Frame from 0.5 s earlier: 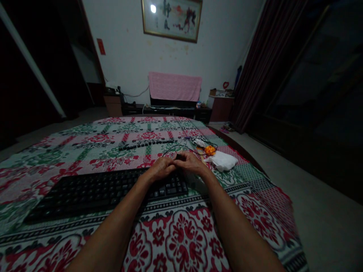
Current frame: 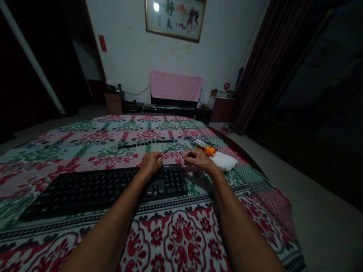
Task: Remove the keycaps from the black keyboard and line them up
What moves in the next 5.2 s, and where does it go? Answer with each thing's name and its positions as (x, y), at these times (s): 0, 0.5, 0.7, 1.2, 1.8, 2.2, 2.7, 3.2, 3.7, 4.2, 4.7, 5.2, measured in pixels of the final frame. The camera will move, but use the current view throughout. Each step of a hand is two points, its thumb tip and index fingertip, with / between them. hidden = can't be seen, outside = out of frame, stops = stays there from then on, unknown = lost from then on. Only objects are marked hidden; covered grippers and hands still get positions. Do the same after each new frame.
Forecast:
small black prying tool: (191, 156) (188, 156) (187, 156) (186, 157) (188, 158) (184, 157) (185, 158) (187, 157) (189, 156) (188, 156) (188, 156) (183, 158)
left hand: (161, 158)/(164, 158) (162, 160)/(164, 162) (162, 160)/(164, 162) (162, 161)/(163, 162) (162, 161)/(164, 162) (163, 161)/(164, 162) (167, 164)/(169, 164) stops
right hand: (186, 159)/(184, 159) (183, 160)/(181, 159) (183, 160)/(181, 160) (182, 162)/(180, 162) (182, 163)/(182, 165) (179, 159)/(182, 166) (180, 160)/(183, 168) (182, 159)/(183, 166) (181, 155)/(183, 164) (184, 157)/(183, 163) (183, 157)/(181, 163) (179, 159)/(179, 163)

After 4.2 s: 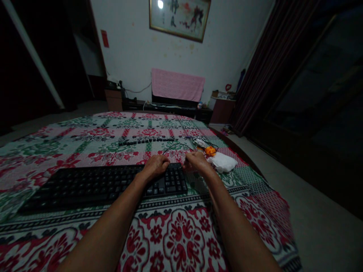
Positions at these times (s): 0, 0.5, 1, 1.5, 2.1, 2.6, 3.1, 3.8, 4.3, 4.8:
small black prying tool: (189, 155) (189, 155) (184, 157) (183, 157) (181, 146) (187, 154) (186, 153) (187, 152) (185, 155) (178, 154)
left hand: (168, 163)/(170, 165) (167, 163)/(169, 165) (167, 163)/(169, 164) (176, 172)/(177, 164) (179, 179)/(180, 169) (177, 170)/(181, 164) (177, 168)/(180, 167) (179, 165)/(182, 164) (177, 193)/(177, 162) (166, 194)/(168, 161)
right hand: (185, 156)/(184, 162) (184, 156)/(182, 162) (180, 158)/(179, 162) (180, 157)/(181, 160) (179, 150)/(179, 153) (180, 157)/(181, 161) (180, 155)/(180, 160) (181, 153)/(182, 159) (181, 159)/(182, 162) (173, 160)/(174, 161)

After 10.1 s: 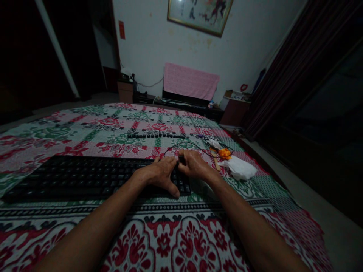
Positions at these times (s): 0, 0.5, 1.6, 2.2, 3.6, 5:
small black prying tool: (181, 159) (179, 153) (196, 139) (193, 134) (201, 141) (191, 133)
black keycap: hidden hidden (189, 145) (185, 138) (197, 145) (185, 135)
left hand: (178, 196)/(179, 162) (179, 195)/(182, 160) (178, 195)/(178, 160) (181, 153)/(178, 145) (181, 145)/(181, 140) (175, 142)/(177, 142)
right hand: (180, 163)/(179, 162) (176, 160)/(178, 159) (191, 140)/(191, 141) (185, 136)/(185, 137) (196, 138)/(195, 139) (185, 136)/(184, 137)

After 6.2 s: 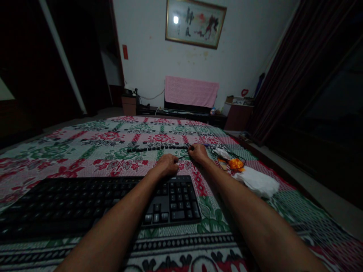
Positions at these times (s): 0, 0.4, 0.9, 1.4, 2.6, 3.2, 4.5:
small black prying tool: (191, 148) (196, 144) (198, 155) (199, 165) (193, 170) (191, 172) (195, 169)
left hand: (177, 166)/(178, 167) (176, 167)/(179, 167) (173, 173)/(175, 167) (172, 177)/(173, 179) (174, 179)/(178, 180) (175, 180)/(178, 181) (176, 183)/(176, 186)
right hand: (190, 150)/(189, 149) (193, 145)/(192, 147) (193, 156)/(190, 163) (191, 173)/(189, 173) (186, 181)/(183, 179) (186, 183)/(182, 184) (186, 178)/(184, 178)

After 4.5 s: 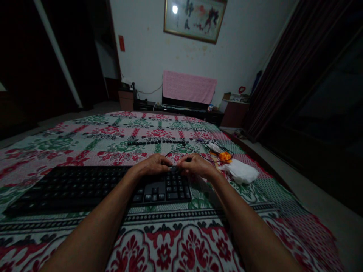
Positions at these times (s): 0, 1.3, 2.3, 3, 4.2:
small black prying tool: (188, 159) (179, 161) (178, 163) (176, 158) (186, 158)
left hand: (171, 171)/(172, 174) (173, 178)/(174, 174) (171, 185)/(174, 173) (172, 185)/(175, 175) (169, 175)/(174, 173)

